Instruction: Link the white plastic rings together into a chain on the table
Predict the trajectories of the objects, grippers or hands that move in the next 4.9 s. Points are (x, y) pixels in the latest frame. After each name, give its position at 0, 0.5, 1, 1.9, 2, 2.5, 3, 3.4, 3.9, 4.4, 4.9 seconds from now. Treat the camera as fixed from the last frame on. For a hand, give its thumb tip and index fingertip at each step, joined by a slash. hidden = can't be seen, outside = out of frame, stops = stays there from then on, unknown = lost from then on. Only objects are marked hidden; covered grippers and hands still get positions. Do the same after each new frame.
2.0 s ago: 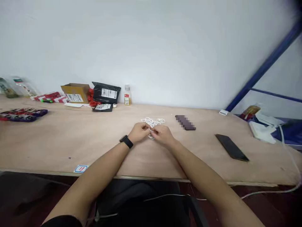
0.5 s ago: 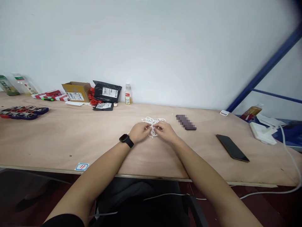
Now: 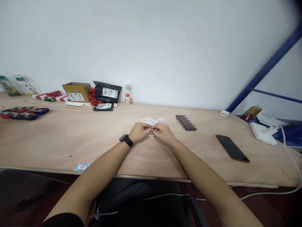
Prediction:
left hand: (149, 129)/(154, 129) (145, 126)/(148, 129) (141, 130)/(140, 134) (154, 130)/(152, 132) (154, 131)/(152, 132) (155, 132)/(154, 132) (143, 134)/(146, 135) (142, 136)/(145, 134) (151, 131)/(151, 129) (150, 130)/(152, 131) (149, 132)/(149, 134)
right hand: (152, 130)/(150, 130) (150, 132)/(149, 131) (154, 137)/(148, 136) (153, 131)/(152, 130) (154, 131)/(152, 130) (157, 129)/(153, 129) (166, 130)/(162, 128) (166, 134)/(161, 133) (157, 129)/(154, 127) (152, 131)/(150, 130) (151, 133)/(148, 131)

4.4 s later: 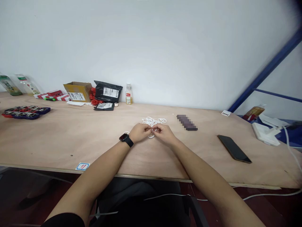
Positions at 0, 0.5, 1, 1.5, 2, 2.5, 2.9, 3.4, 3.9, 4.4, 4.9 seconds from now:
white plastic ring: (151, 134) (150, 135) (143, 132) (141, 139) (141, 141) (141, 141) (141, 141) (141, 141) (141, 141) hidden hidden
white plastic ring: hidden hidden hidden hidden hidden (151, 132) (151, 131) (150, 132) (145, 135) (148, 141) (149, 142)
left hand: (150, 130)/(153, 131) (149, 132)/(149, 134) (145, 126)/(146, 130) (146, 133)/(148, 135) (151, 128)/(151, 127) (153, 129)/(152, 124) (151, 129)/(154, 127) (150, 130)/(150, 129) (147, 128)/(149, 132) (150, 136)/(151, 137) (152, 137)/(152, 136)
right hand: (153, 131)/(151, 130) (152, 133)/(148, 131) (158, 126)/(156, 126) (154, 134)/(151, 132) (154, 128)/(151, 126) (151, 130)/(150, 127) (151, 129)/(151, 128) (151, 131)/(149, 130) (158, 125)/(158, 125) (161, 132)/(158, 132) (159, 131)/(154, 128)

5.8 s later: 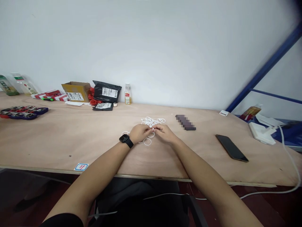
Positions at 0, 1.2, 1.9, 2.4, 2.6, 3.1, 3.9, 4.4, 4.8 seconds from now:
white plastic ring: hidden hidden (152, 133) (152, 135) (152, 135) (158, 133) (161, 140) stops
left hand: (154, 130)/(150, 134) (150, 133)/(147, 134) (154, 132)/(151, 133) (153, 130)/(150, 133) (154, 132)/(151, 134) (150, 127)/(150, 131) (148, 134)/(146, 136) (150, 132)/(150, 133) (148, 126)/(148, 126)
right hand: (154, 130)/(150, 130) (155, 134)/(151, 133) (154, 131)/(153, 130) (154, 132)/(152, 131) (155, 132)/(152, 131) (158, 131)/(153, 133) (155, 132)/(152, 130) (154, 135)/(153, 135) (156, 125)/(154, 125)

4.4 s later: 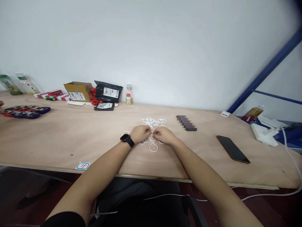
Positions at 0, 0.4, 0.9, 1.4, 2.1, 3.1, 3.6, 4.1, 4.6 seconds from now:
left hand: (150, 132)/(150, 133) (148, 126)/(149, 126) (153, 128)/(152, 132) (153, 128)/(152, 132) (154, 139)/(153, 140) (147, 124)/(150, 122) (144, 124)/(146, 126) (148, 132)/(150, 134) (151, 128)/(154, 125)
right hand: (154, 136)/(154, 135) (156, 125)/(155, 125) (154, 129)/(152, 127) (157, 127)/(154, 124) (160, 128)/(157, 124) (153, 130)/(151, 131) (161, 123)/(159, 121) (163, 131)/(160, 130) (155, 128)/(152, 129)

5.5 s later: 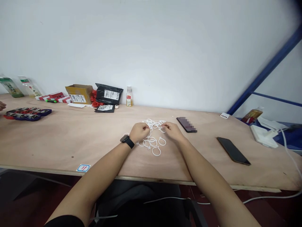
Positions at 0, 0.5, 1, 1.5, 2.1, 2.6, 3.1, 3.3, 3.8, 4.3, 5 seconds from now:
left hand: (146, 129)/(149, 131) (147, 131)/(150, 135) (151, 132)/(153, 130) (151, 130)/(155, 128) (148, 128)/(151, 127) (148, 129)/(149, 130) (147, 129)/(150, 132) (147, 129)/(149, 133) (153, 136)/(154, 136) (156, 132)/(154, 134) (157, 134)/(152, 137)
right hand: (163, 126)/(160, 126) (161, 131)/(159, 127) (157, 127)/(155, 126) (154, 129)/(153, 130) (161, 128)/(157, 125) (161, 130)/(160, 125) (164, 129)/(161, 124) (166, 126)/(164, 123) (163, 123)/(163, 121) (156, 131)/(156, 130) (158, 132)/(156, 131)

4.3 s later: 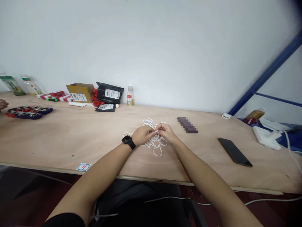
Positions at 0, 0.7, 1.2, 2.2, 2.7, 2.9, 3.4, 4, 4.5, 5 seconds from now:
left hand: (157, 132)/(154, 134) (158, 134)/(153, 137) (156, 132)/(151, 137) (152, 131)/(152, 132) (150, 128)/(151, 126) (150, 128)/(151, 126) (150, 131)/(151, 129) (148, 133)/(149, 131) (144, 128)/(147, 124) (150, 129)/(153, 128)
right hand: (156, 131)/(157, 130) (158, 132)/(157, 131) (158, 131)/(155, 130) (165, 131)/(162, 129) (159, 126)/(160, 126) (161, 126)/(162, 124) (166, 124)/(164, 123) (169, 125)/(166, 126) (161, 134)/(157, 134) (156, 129)/(154, 125)

